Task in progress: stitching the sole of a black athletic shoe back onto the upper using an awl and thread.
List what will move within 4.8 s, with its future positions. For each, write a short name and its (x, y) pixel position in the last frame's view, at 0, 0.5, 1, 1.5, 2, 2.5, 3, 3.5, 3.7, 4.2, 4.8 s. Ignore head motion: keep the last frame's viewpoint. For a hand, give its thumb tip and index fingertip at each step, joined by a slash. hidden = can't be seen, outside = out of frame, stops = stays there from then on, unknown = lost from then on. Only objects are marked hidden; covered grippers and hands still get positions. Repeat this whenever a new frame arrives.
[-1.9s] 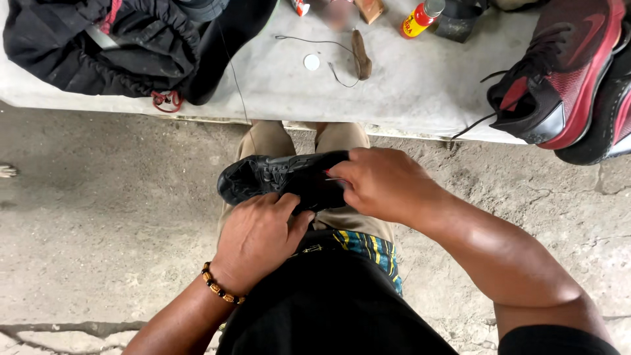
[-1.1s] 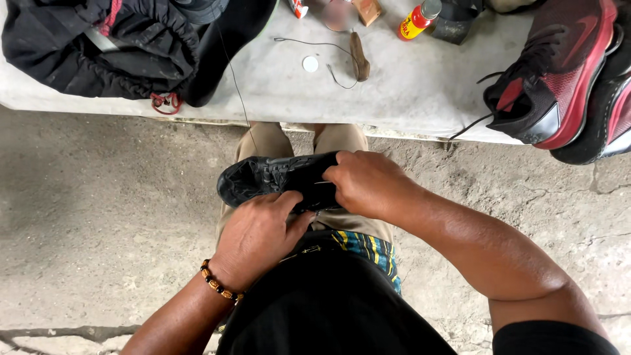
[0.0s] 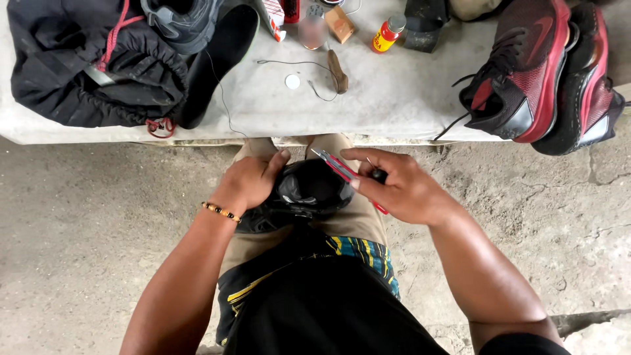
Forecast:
black athletic shoe: (294, 195) (303, 193) (299, 181) (298, 177) (298, 176) (299, 176) (304, 175) (305, 176) (304, 177) (306, 181) (352, 161)
red utility knife: (347, 176) (365, 176) (344, 199) (320, 200) (319, 208) (320, 197) (363, 87) (358, 67) (358, 67) (364, 76) (364, 76)
red-handled awl: (378, 175) (392, 178) (373, 207) (346, 221) (341, 225) (346, 216) (374, 108) (378, 95) (379, 90) (382, 77) (382, 77)
left hand: (287, 152)/(282, 172) (294, 222)/(279, 178) (287, 178)/(297, 159) (295, 182)/(292, 179) (296, 181)/(293, 181) (287, 172)/(289, 176) (286, 172)/(288, 173) (284, 174)/(286, 173) (284, 174)/(285, 172) (286, 178)/(288, 177) (251, 98)/(256, 85)
right hand: (358, 181)/(344, 156) (367, 181)/(362, 160) (350, 209)/(344, 183) (328, 217)/(319, 185) (325, 221)/(312, 193) (331, 221)/(317, 190) (358, 106)/(363, 78) (366, 73)/(372, 52) (371, 74)/(372, 51) (327, 192)/(318, 133) (417, 174)/(397, 153)

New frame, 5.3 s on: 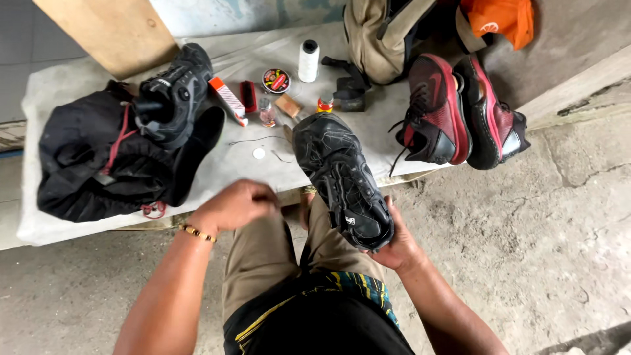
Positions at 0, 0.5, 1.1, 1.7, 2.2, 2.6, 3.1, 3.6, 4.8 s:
black athletic shoe: (340, 181) (317, 181) (296, 193) (294, 204) (289, 225) (268, 234) (269, 220) (265, 228) (269, 223)
left hand: (275, 209)/(281, 205) (311, 224)/(292, 199) (275, 218)/(282, 191) (269, 207)/(295, 199) (248, 232)/(287, 212) (244, 261)/(270, 244) (239, 249)/(265, 235) (234, 255)/(257, 245) (242, 238)/(264, 234)
right hand: (394, 196)/(357, 209) (363, 200)/(331, 216) (293, 227)/(294, 187) (293, 228)/(293, 218) (327, 183)/(318, 182) (321, 194)/(301, 193) (335, 199)/(316, 180) (319, 183)/(291, 182) (318, 176)/(293, 179)

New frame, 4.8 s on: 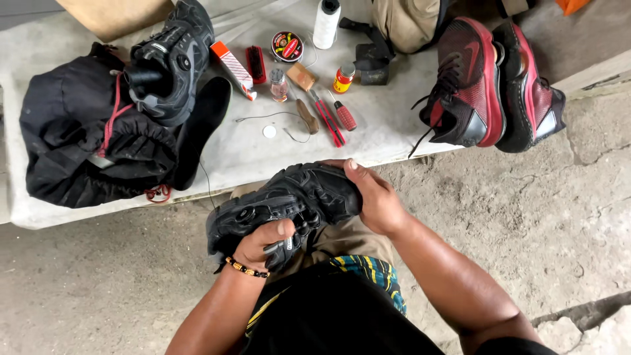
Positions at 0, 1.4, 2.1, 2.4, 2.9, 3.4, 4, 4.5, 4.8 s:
black athletic shoe: (284, 209) (293, 216) (293, 212) (292, 213) (294, 212) (306, 212) (315, 211) (293, 212) (293, 216)
left hand: (252, 221)/(274, 216) (264, 193)/(295, 187) (277, 200)/(299, 186) (270, 200)/(293, 185) (296, 195)/(318, 179) (314, 197)/(333, 174) (278, 222)/(284, 226) (282, 222)/(279, 219) (279, 232)/(282, 226)
right hand: (345, 164)/(314, 165) (326, 196)/(326, 165) (327, 185)/(334, 168) (344, 159)/(327, 157) (340, 172)/(315, 164) (342, 162)/(320, 157) (352, 162)/(341, 167) (351, 185)/(334, 159) (349, 194)/(338, 152)

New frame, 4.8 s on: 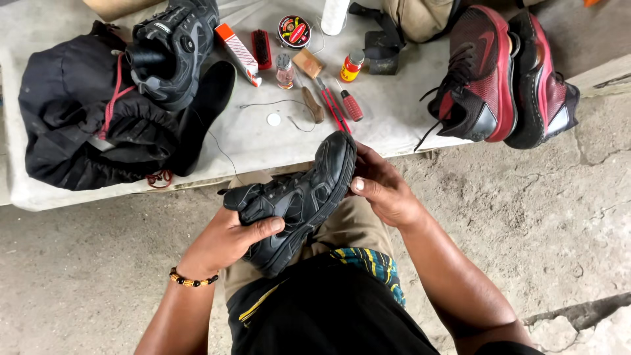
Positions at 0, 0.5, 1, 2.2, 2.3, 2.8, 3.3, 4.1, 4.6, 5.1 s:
left hand: (283, 218)/(286, 212) (289, 224)/(293, 217) (283, 227)/(286, 214) (274, 219)/(283, 203) (275, 217)/(284, 203) (276, 214)/(287, 204) (278, 215)/(287, 204) (277, 220)/(281, 207) (286, 219)/(281, 190) (282, 223)/(275, 195)
right hand: (355, 182)/(345, 140) (353, 191)/(347, 144) (348, 201)/(348, 152) (340, 195)/(341, 164) (337, 193)/(339, 162) (339, 182)/(342, 156) (327, 193)/(336, 151) (342, 202)/(342, 170) (340, 210)/(352, 147) (363, 190)/(350, 149)

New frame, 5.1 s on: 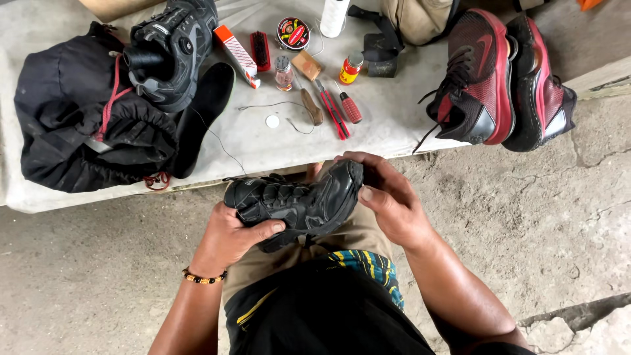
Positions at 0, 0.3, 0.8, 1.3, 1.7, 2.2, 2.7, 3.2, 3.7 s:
black athletic shoe: (296, 205) (298, 205) (291, 189) (285, 196) (280, 198) stops
left hand: (279, 225)/(272, 197) (276, 227)/(268, 201) (254, 245)/(267, 226) (248, 231)/(250, 204) (262, 248)/(256, 204) (250, 243)/(239, 197) (252, 245)/(242, 198) (252, 242)/(243, 200) (269, 230)/(259, 210)
right hand: (361, 192)/(348, 151) (365, 186)/(349, 148) (366, 213)/(360, 165) (382, 190)/(347, 170) (372, 197)/(353, 178) (380, 189)/(348, 178) (373, 193)/(347, 176) (374, 192)/(349, 175) (377, 198)/(342, 176)

